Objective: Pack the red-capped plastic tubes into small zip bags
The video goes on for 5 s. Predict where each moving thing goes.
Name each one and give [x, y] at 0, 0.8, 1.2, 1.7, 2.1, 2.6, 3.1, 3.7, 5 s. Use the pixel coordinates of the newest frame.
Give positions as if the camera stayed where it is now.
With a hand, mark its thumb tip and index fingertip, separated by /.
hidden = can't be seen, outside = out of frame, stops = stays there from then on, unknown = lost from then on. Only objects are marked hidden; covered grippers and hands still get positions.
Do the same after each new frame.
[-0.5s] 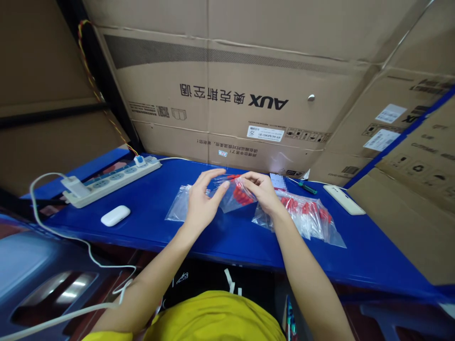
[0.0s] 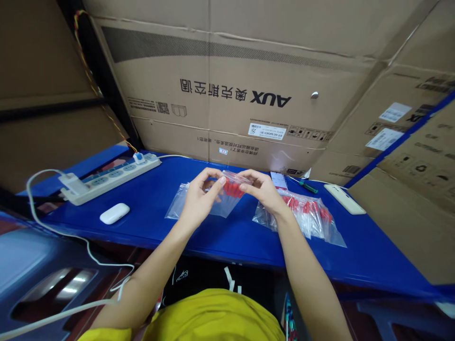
zip bag of red-capped tubes: [229, 192] [242, 205] [244, 210] [243, 210] [244, 218] [244, 217] [241, 215] [243, 215] [242, 219]
left hand: [227, 179]/[224, 180] [237, 189]/[243, 195] [246, 195]/[251, 200] [247, 195]/[253, 199] [250, 198]/[248, 201] [251, 197]/[247, 200] [246, 195]/[244, 200] [248, 196]/[246, 201] [247, 194]/[242, 200]
right hand: [237, 186]/[238, 180] [256, 198]/[258, 187] [250, 206]/[247, 202] [249, 208]/[245, 208] [251, 206]/[249, 207] [247, 212]/[245, 204] [250, 209]/[248, 210] [250, 212]/[248, 208] [250, 203]/[249, 197]

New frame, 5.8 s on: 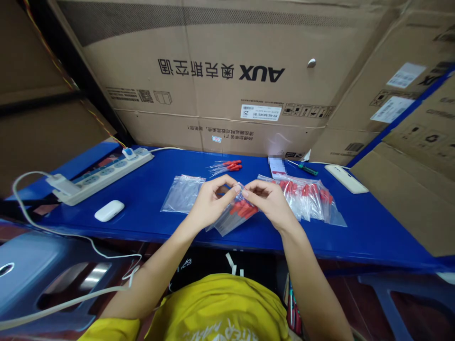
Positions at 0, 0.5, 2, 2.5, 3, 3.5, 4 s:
zip bag of red-capped tubes: [237, 211] [237, 209] [235, 204] [235, 202] [232, 201] stops

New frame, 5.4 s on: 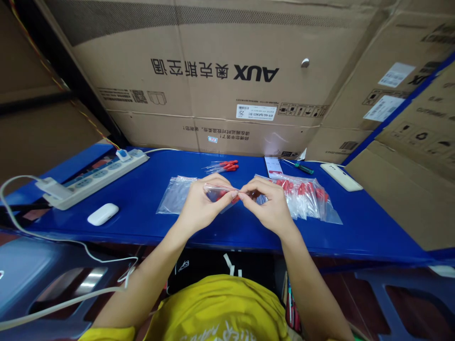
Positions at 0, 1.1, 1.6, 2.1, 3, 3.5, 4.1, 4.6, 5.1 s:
zip bag of red-capped tubes: [226, 199] [232, 205] [300, 185] [311, 200] stops
clear zip bag: [175, 196] [175, 196] [175, 196] [175, 196] [201, 195] [211, 218] [216, 204] [222, 197] [224, 207]
left hand: [238, 192]/[237, 198] [235, 183]/[227, 188] [198, 163]/[199, 163] [180, 183]/[174, 175] [194, 181]/[190, 179] [216, 189]/[219, 192] [228, 184]/[221, 189] [228, 192]/[225, 199] [225, 207]/[219, 214]
right hand: [240, 194]/[239, 199] [238, 192]/[242, 194] [314, 172]/[315, 170] [314, 189]/[325, 188] [242, 187]/[242, 183] [230, 196]/[225, 195] [237, 189]/[237, 190] [230, 191]/[239, 196] [232, 199]/[228, 188]

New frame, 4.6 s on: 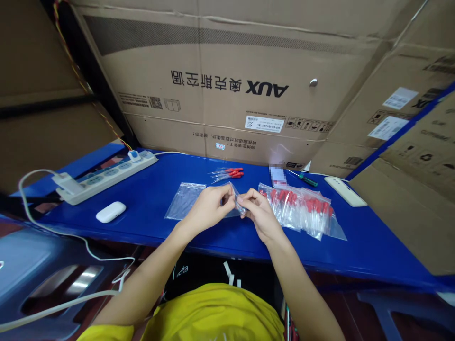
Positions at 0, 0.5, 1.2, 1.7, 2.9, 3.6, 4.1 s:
clear zip bag: [235, 204] [238, 213] [205, 160] [188, 176] [180, 180] [170, 176] [190, 179]
red-capped plastic tube: hidden hidden hidden hidden [227, 167] [204, 182] [202, 182]
left hand: [235, 198]/[231, 206] [231, 213]/[224, 220] [211, 171]/[223, 171] [190, 166]/[195, 167] [170, 171]/[181, 172] [164, 164]/[175, 167] [193, 170]/[199, 171]
right hand: [237, 198]/[245, 203] [238, 206]/[234, 194] [223, 164]/[227, 159] [211, 178]/[209, 182] [234, 169]/[234, 169] [215, 187]/[215, 187] [210, 185]/[210, 187]

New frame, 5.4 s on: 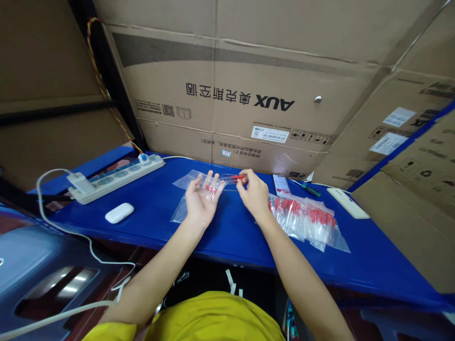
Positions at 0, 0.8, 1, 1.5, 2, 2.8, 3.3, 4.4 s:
clear zip bag: [198, 184] [179, 181] [179, 182] [199, 186] stops
red-capped plastic tube: [234, 177] [231, 183] [223, 187] [211, 191] [206, 190] hidden hidden hidden
red-capped plastic tube: hidden hidden hidden hidden hidden [234, 181] [232, 180] [214, 188]
left hand: [204, 178]/[202, 177] [174, 173]/[177, 172] [176, 173]/[179, 173] [203, 179]/[205, 177] [204, 180]/[209, 173] [201, 181]/[204, 173] [199, 181]/[203, 174] [204, 180]/[209, 171]
right hand: [240, 180]/[238, 177] [236, 185]/[235, 184] [230, 191]/[228, 190] [217, 198]/[214, 197] [218, 197]/[216, 198] [242, 185]/[239, 173] [243, 185]/[238, 183] [224, 187]/[225, 187]

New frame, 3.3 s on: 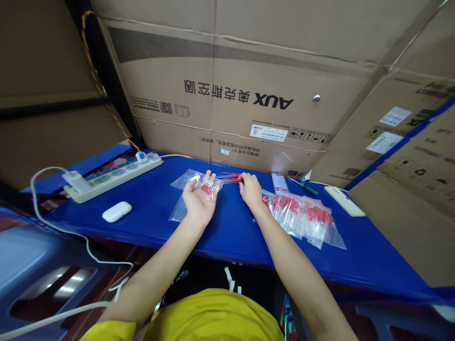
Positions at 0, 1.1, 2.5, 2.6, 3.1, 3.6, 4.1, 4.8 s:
clear zip bag: [197, 184] [200, 183] [197, 183] [196, 183] [188, 179] [177, 177] [197, 183] [200, 183]
red-capped plastic tube: [231, 179] [213, 186] hidden hidden hidden hidden hidden hidden
red-capped plastic tube: hidden hidden [232, 182] [232, 182] [230, 184] [217, 188] [206, 190] hidden
left hand: [198, 180]/[202, 172] [203, 179]/[208, 170] [193, 176]/[202, 168] [191, 175]/[198, 168] [180, 173]/[186, 169] [169, 171]/[173, 168] [195, 176]/[203, 169] [198, 177]/[204, 171]
right hand: [241, 184]/[237, 182] [223, 186]/[224, 186] [243, 187]/[238, 182] [243, 186]/[238, 182] [241, 186]/[238, 185] [227, 191]/[227, 191] [216, 196]/[213, 196] [214, 197]/[216, 197]

